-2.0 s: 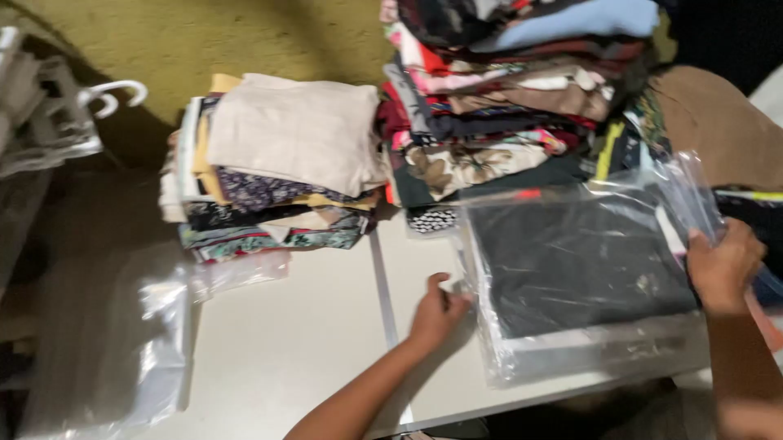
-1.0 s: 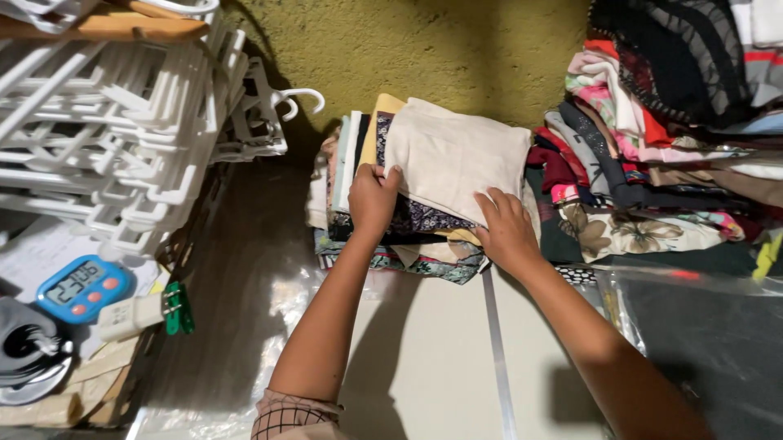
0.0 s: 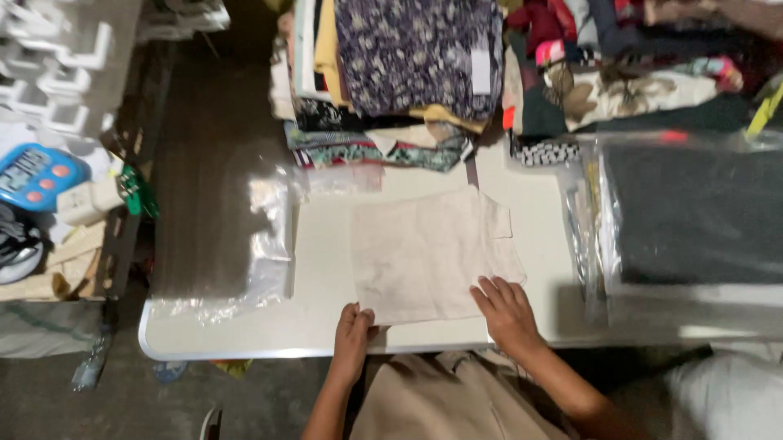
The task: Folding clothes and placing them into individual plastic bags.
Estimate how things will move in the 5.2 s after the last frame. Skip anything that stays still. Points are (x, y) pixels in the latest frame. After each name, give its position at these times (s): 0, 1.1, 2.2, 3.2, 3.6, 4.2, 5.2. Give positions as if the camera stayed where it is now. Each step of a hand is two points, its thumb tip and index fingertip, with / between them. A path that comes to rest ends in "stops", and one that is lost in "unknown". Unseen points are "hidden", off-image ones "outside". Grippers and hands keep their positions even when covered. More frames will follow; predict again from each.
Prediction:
folded cream garment: (428, 257) (447, 297) (439, 281) (451, 281) stops
left hand: (368, 313)/(367, 317) (346, 312)/(352, 297) (377, 282)/(365, 262) (238, 275)/(202, 280) (241, 273)/(231, 259) (360, 280)/(352, 261) (382, 267)/(374, 245)
right hand: (494, 306)/(477, 288) (529, 289)/(522, 276) (508, 266)/(512, 253) (446, 287)/(452, 266) (447, 286)/(452, 266) (380, 300)/(382, 285) (370, 244)/(390, 222)

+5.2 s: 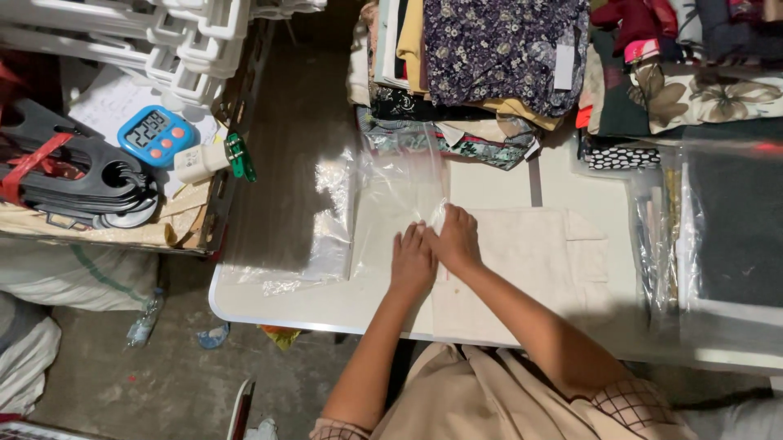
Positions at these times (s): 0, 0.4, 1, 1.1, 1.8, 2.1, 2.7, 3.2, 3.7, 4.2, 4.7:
folded cream garment: (514, 271) (514, 271) (514, 271) (514, 271) (514, 271) (514, 271) (514, 271) (514, 271) (511, 265) (534, 268) (516, 278)
clear plastic zip bag: (391, 196) (387, 200) (490, 250) (494, 253) (445, 239) (394, 232) (397, 235) (391, 235) (375, 233) (390, 234) (393, 237)
left hand: (435, 251)/(429, 228) (362, 238)/(350, 222) (370, 239)/(352, 224) (384, 237)/(367, 225) (326, 208)/(334, 201) (307, 224)/(303, 226) (459, 271)/(453, 267) (417, 247)/(409, 242) (359, 235)/(358, 235) (419, 247)/(414, 241) (448, 260)/(447, 246)
right hand: (425, 227)/(447, 207) (425, 217)/(428, 219) (600, 296)/(592, 294) (608, 303)/(599, 302) (563, 277)/(556, 268) (475, 272)/(478, 277) (461, 293)/(463, 291) (462, 274)/(468, 279) (427, 264)/(447, 237) (523, 266)/(520, 235) (478, 313)/(459, 279)

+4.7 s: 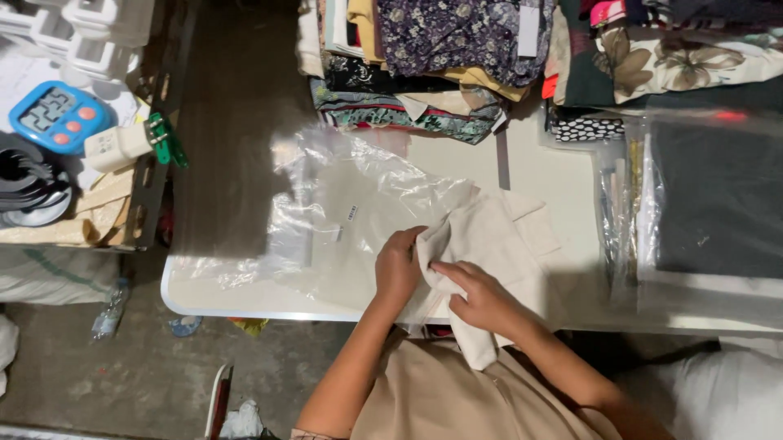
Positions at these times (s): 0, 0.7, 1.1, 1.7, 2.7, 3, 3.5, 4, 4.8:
folded cream garment: (492, 263) (490, 265) (477, 259) (481, 262) (460, 241) (462, 251) (488, 268) (489, 247) (477, 225)
clear plastic zip bag: (367, 220) (374, 207) (381, 203) (410, 195) (434, 202) (444, 214) (488, 231) (489, 234) (482, 234)
left hand: (424, 243)/(424, 228) (416, 275)/(414, 246) (430, 302)/(430, 270) (410, 302)/(410, 274) (431, 323)/(435, 280) (435, 340)/(442, 302) (430, 350)/(435, 311) (431, 355)/(441, 320) (434, 353)/(444, 328)
right hand: (455, 297)/(436, 263) (425, 227)/(422, 207) (417, 214)/(426, 190) (459, 232)/(512, 188) (389, 211)/(406, 183) (450, 205)/(468, 174) (421, 257)/(429, 217) (431, 240)/(417, 202) (448, 219)/(458, 186)

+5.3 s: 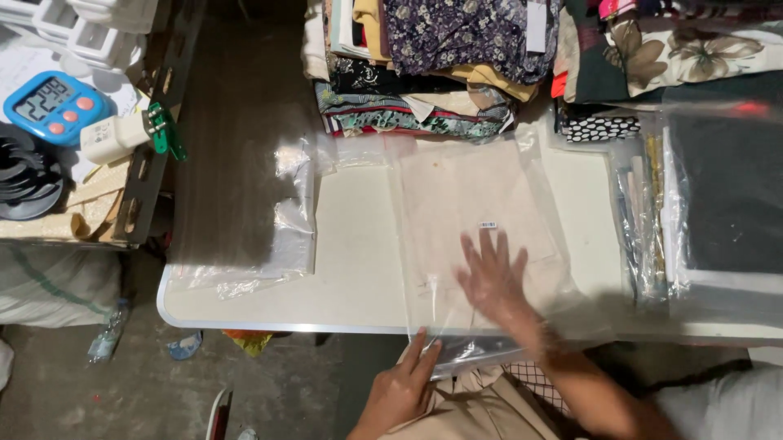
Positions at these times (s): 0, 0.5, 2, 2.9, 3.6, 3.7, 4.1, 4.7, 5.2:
folded cream garment: (477, 230) (473, 237) (467, 244) (463, 219) (463, 225) (463, 224) (454, 220) stops
clear plastic zip bag: (480, 244) (477, 252) (470, 259) (465, 226) (466, 230) (467, 229) (458, 225) stops
left hand: (431, 382)/(435, 344) (444, 219)/(433, 184) (395, 173)/(387, 158) (458, 314)/(446, 273) (466, 319)/(472, 307) (493, 326)/(495, 310) (547, 319)/(538, 312) stops
right hand: (454, 270)/(467, 233) (477, 221)/(482, 192) (533, 181)/(537, 179) (523, 311)/(531, 284) (562, 324)/(563, 321) (561, 318)/(563, 318) stops

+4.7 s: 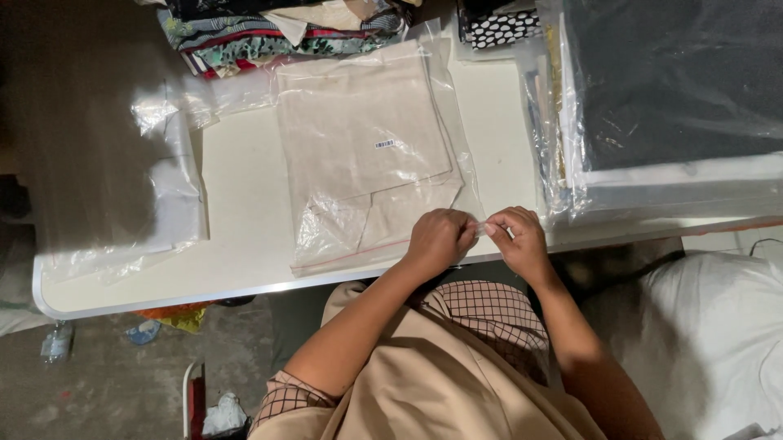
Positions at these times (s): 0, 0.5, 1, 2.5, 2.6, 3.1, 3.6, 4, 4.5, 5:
left hand: (473, 229)/(467, 228) (474, 229)/(465, 231) (464, 232)/(455, 228) (453, 236)/(445, 233) (449, 235)/(441, 232) (440, 237)/(434, 235) (429, 241)/(425, 235) (433, 241)/(426, 237) (414, 247)/(413, 239) (423, 243)/(419, 239)
right hand: (485, 226)/(489, 225) (485, 226)/(490, 226) (479, 230)/(481, 212) (470, 230)/(461, 230) (473, 232)/(462, 233) (457, 233)/(451, 236) (456, 233)/(453, 232) (448, 234)/(441, 237) (450, 232)/(445, 234) (445, 235)/(435, 237)

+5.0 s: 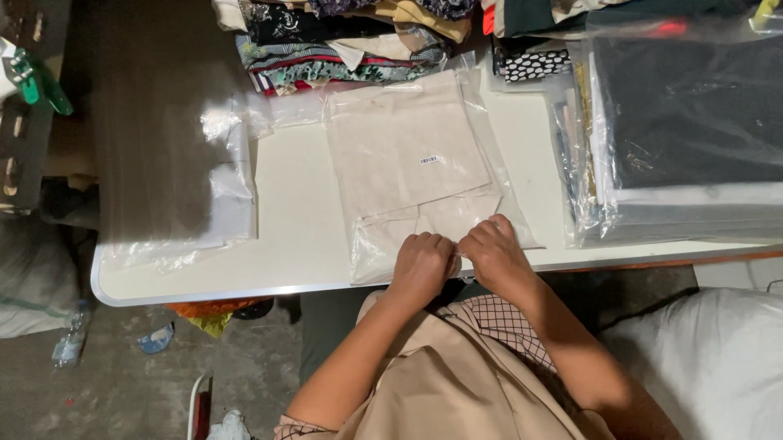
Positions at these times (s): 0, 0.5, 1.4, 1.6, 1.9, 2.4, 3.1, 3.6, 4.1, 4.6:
left hand: (452, 258)/(449, 255) (440, 262)/(439, 254) (438, 265)/(432, 262) (439, 265)/(436, 261) (435, 266)/(431, 259) (433, 264)/(428, 261) (423, 268)/(418, 264) (413, 267)/(410, 264) (419, 273)/(415, 270) (411, 270)/(406, 268)
right hand: (474, 252)/(465, 253) (468, 252)/(465, 249) (451, 261)/(447, 252) (450, 260)/(450, 261) (455, 255)/(456, 260) (448, 258)/(443, 261) (436, 262)/(436, 262) (449, 257)/(442, 260) (435, 264)/(430, 268) (427, 268)/(420, 264)

